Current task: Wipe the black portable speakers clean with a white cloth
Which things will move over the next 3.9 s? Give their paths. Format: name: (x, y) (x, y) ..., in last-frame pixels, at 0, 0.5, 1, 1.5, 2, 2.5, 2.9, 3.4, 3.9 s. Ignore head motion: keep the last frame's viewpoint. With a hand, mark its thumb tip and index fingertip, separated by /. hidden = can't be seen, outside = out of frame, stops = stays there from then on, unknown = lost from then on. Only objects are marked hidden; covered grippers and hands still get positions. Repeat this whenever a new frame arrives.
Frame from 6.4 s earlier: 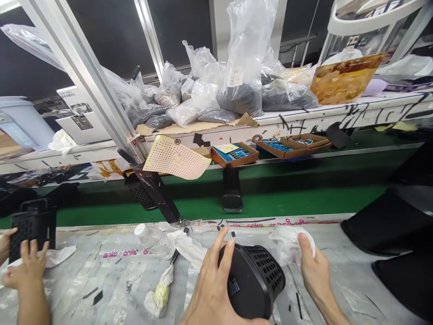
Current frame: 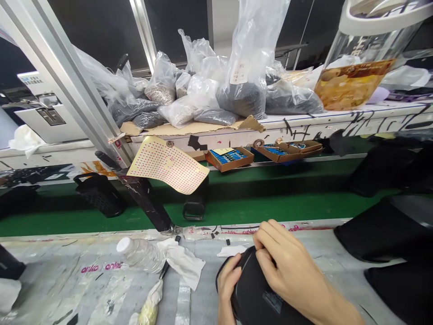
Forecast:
black portable speaker: (257, 291) (252, 284) (247, 285) (252, 286) (251, 285) (253, 289) (251, 282) (257, 287) (262, 291)
black pad with square cutout: (257, 291) (251, 280) (243, 280) (249, 282) (248, 283) (248, 287) (249, 278) (256, 284) (261, 288)
left hand: (233, 284)/(236, 266) (244, 276)/(222, 246) (245, 273)/(222, 243) (256, 300)/(224, 256) (262, 291)/(224, 249) (245, 276)/(225, 248) (242, 279)/(221, 247) (243, 274)/(224, 247) (224, 284)/(229, 268)
right hand: (267, 242)/(269, 263) (275, 263)/(250, 237) (261, 258)/(229, 228) (267, 251)/(244, 233) (266, 252)/(246, 230) (258, 248)/(229, 231) (252, 251)/(237, 234) (247, 242)/(245, 247) (252, 238)/(258, 253)

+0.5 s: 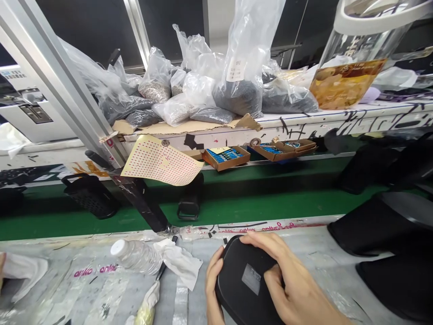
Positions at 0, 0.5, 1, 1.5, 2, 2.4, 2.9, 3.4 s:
black portable speaker: (249, 284) (244, 285) (249, 287) (248, 286) (250, 289) (248, 282) (254, 287) (259, 290)
black pad with square cutout: (248, 280) (240, 280) (246, 282) (245, 283) (245, 287) (246, 279) (253, 283) (258, 288)
left hand: (241, 276)/(219, 246) (242, 273)/(219, 243) (253, 300)/(221, 256) (259, 290)/(221, 249) (242, 276)/(222, 249) (239, 279)/(218, 247) (240, 274)/(221, 247) (221, 285)/(226, 268)
right hand: (272, 262)/(247, 237) (258, 257)/(226, 228) (264, 250)/(241, 234) (263, 252)/(243, 230) (254, 248)/(226, 231) (249, 251)/(234, 234) (244, 242)/(242, 247) (249, 237)/(255, 252)

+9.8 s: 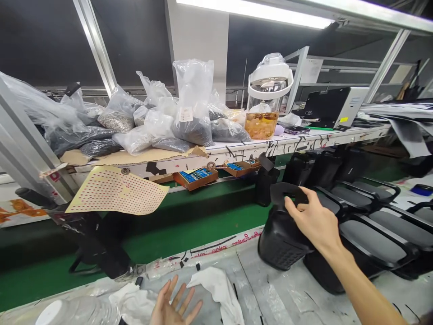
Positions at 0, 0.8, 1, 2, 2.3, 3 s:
black portable speaker: (284, 237) (293, 237) stops
black pad with square cutout: (288, 194) (335, 181) (268, 198) (204, 255) (205, 262) (224, 280)
left hand: (180, 278)/(177, 274) (177, 287)/(176, 279) (178, 277)/(181, 268) (196, 285)/(194, 268) (202, 291)/(196, 278) (186, 293)/(198, 279)
right hand: (285, 197)/(294, 188) (309, 200)/(319, 178) (277, 226)/(273, 204) (244, 275)/(210, 249) (241, 277)/(219, 247) (246, 262)/(243, 228)

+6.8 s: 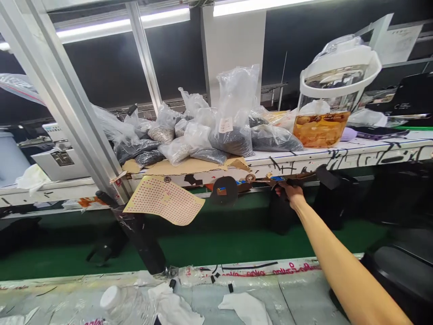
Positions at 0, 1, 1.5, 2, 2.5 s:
black portable speaker: (281, 210) (253, 276) outside outside outside
white wiping cloth: (246, 308) (246, 308) (262, 319) outside (264, 315)

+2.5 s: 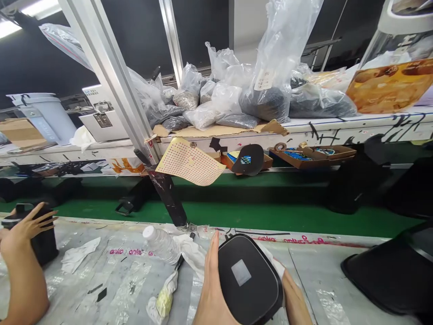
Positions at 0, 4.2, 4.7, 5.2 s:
black portable speaker: (249, 280) (259, 268) (247, 273) (250, 274)
white wiping cloth: (276, 266) (309, 255) (285, 249) (243, 313)
left hand: (264, 311)/(211, 238) (222, 274)/(214, 244) (206, 258)/(215, 255) (204, 259)/(213, 256)
right hand: (277, 266)/(268, 256) (299, 251)/(296, 253) (284, 262)/(282, 257) (255, 318)/(240, 319)

